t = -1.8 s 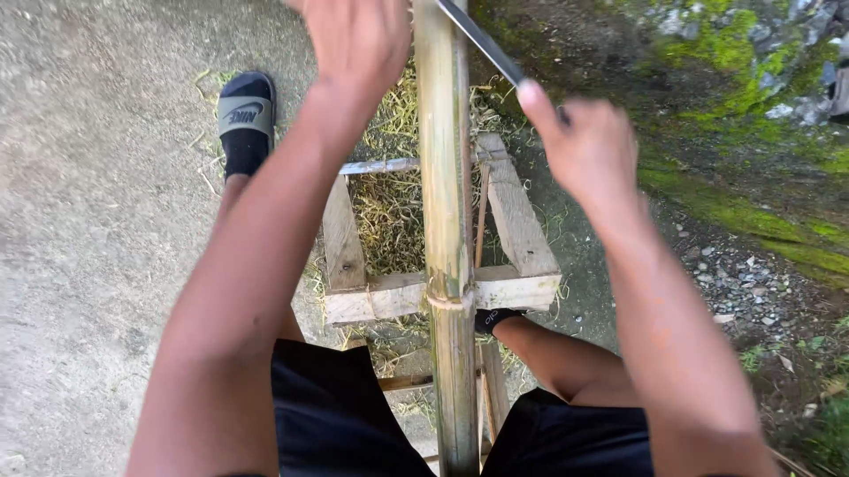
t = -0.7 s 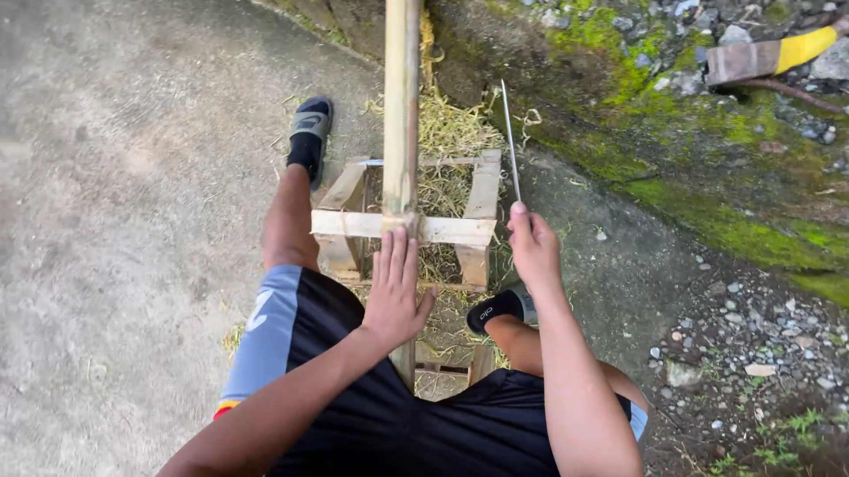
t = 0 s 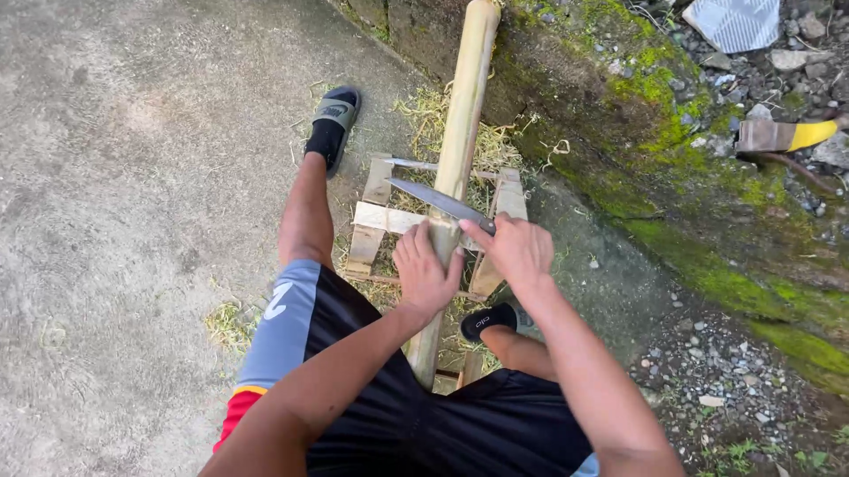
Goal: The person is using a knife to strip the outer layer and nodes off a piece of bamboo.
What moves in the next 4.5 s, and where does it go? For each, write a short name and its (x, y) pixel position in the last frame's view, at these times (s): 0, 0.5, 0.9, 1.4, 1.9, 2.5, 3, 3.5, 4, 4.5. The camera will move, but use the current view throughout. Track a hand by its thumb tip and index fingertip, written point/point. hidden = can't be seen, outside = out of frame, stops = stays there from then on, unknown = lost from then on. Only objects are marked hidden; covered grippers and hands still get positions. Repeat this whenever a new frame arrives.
long steel knife: (458, 209) (461, 197) (461, 190) (463, 215) (469, 174) (571, 190) (560, 212) (569, 199) (556, 190) (555, 197)
bamboo pole: (451, 192) (438, 192) (438, 192) (438, 192) (438, 192) (447, 182) (449, 192) (467, 191) (477, 181) (502, 178)
left hand: (459, 254)/(425, 222) (439, 159)/(437, 144) (437, 154)/(432, 134) (441, 168)/(434, 146) (451, 136)/(437, 111) (470, 165)/(419, 125) (459, 164)/(446, 115) (462, 174)/(432, 115) (484, 58)/outside (501, 90)/(505, 53)
right hand: (463, 228)/(502, 236) (460, 212)/(503, 223) (459, 205)/(504, 216) (462, 225)/(502, 235) (468, 192)/(508, 207) (553, 213)/(542, 240) (538, 226)/(533, 242) (544, 212)/(538, 229) (533, 215)/(532, 232) (534, 216)/(532, 232)

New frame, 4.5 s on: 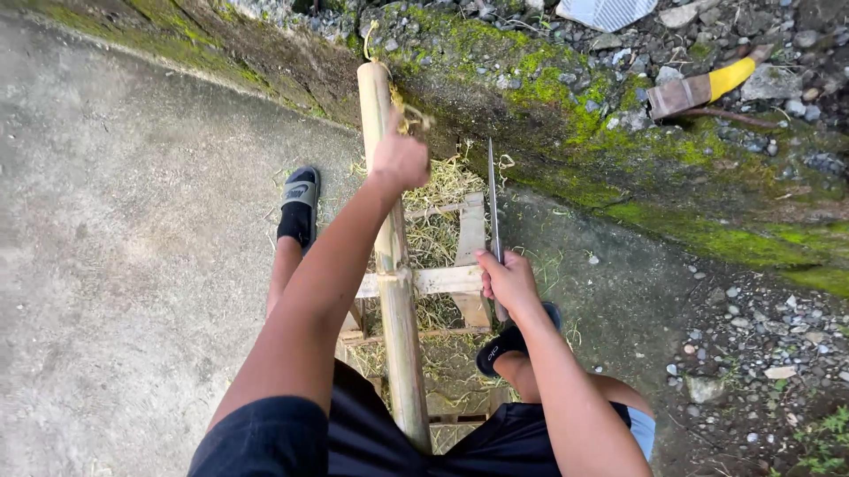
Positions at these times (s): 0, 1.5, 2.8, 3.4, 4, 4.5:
long steel knife: (495, 228) (429, 262) (426, 266) (428, 265) (432, 256) (419, 234)
left hand: (416, 142)/(409, 109) (394, 212)/(389, 206) (393, 220)/(391, 209) (387, 222)/(378, 202) (391, 219)/(378, 196) (377, 194)/(364, 177)
right hand: (480, 252)/(483, 268) (426, 281)/(468, 281) (422, 275)/(471, 281) (424, 279)/(474, 281) (432, 272)/(478, 271) (418, 258)/(465, 260)

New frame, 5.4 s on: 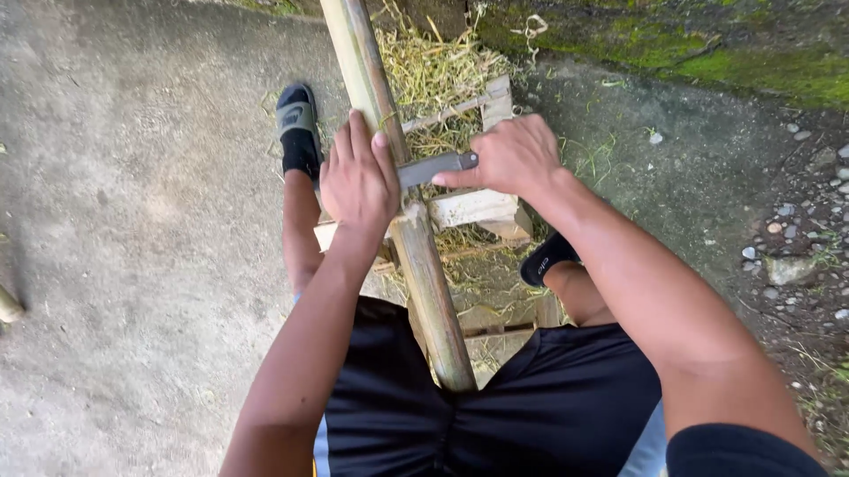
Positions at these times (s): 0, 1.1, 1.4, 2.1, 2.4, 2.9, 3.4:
long steel knife: (435, 168) (434, 170) (426, 128) (424, 134) (417, 97) (414, 69) (411, 54)
left hand: (378, 138)/(353, 111) (370, 131)/(333, 105) (364, 87)/(321, 60) (356, 88)/(320, 64) (350, 46)/(311, 23) (350, 26)/(308, 3) (350, 17)/(315, 0)
right hand: (443, 198)/(501, 178) (439, 185)/(500, 168) (432, 156)/(493, 148) (427, 149)/(490, 140) (420, 119)/(487, 116) (423, 102)/(490, 97) (417, 85)/(484, 73)

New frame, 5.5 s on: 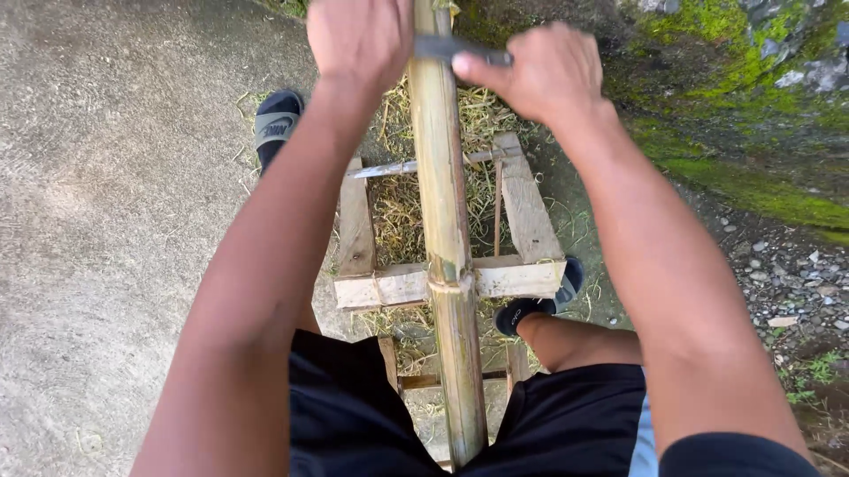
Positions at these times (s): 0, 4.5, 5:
long steel knife: (462, 52) hidden outside
right hand: (460, 73)/(526, 81) outside outside

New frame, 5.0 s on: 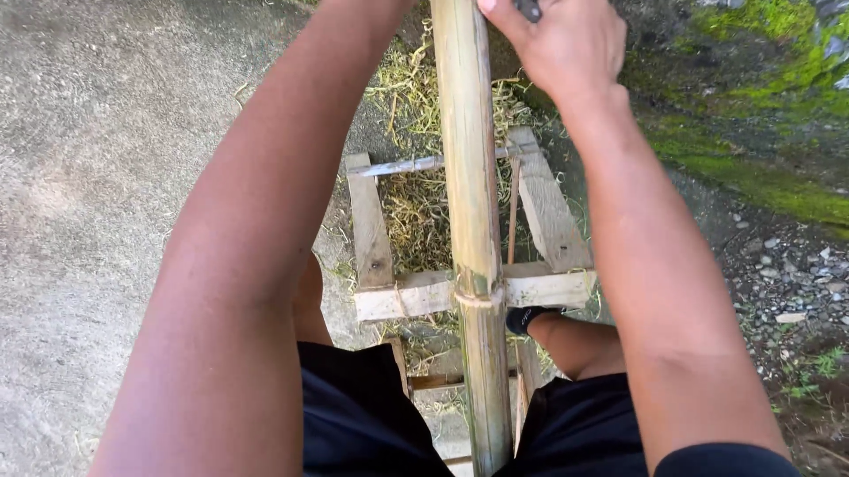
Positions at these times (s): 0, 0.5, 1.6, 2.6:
long steel knife: (525, 7) (493, 64) (489, 306) (483, 251)
right hand: (487, 4)/outside (499, 97)/(553, 140) (493, 331)/(546, 308) (490, 290)/(548, 274)

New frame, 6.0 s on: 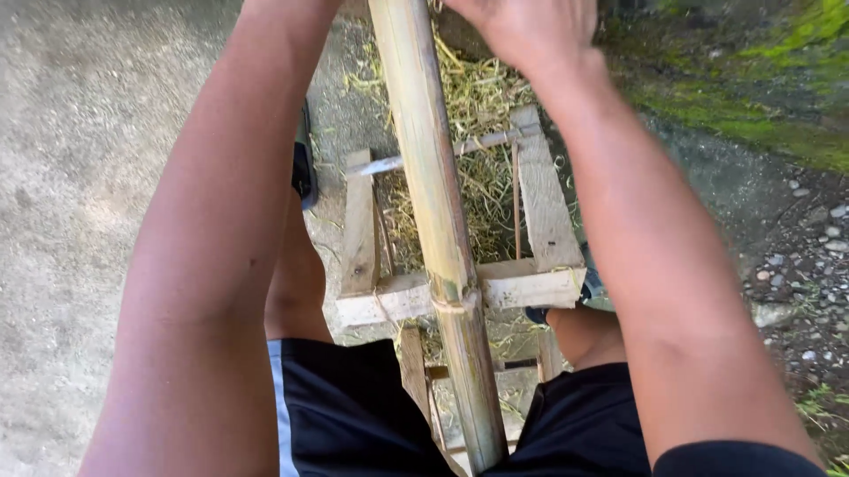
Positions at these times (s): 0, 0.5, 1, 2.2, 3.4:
long steel knife: hidden hidden (453, 11) (612, 254) (553, 201)
bamboo pole: (443, 238) (443, 238) (443, 238) (451, 303) (446, 274)

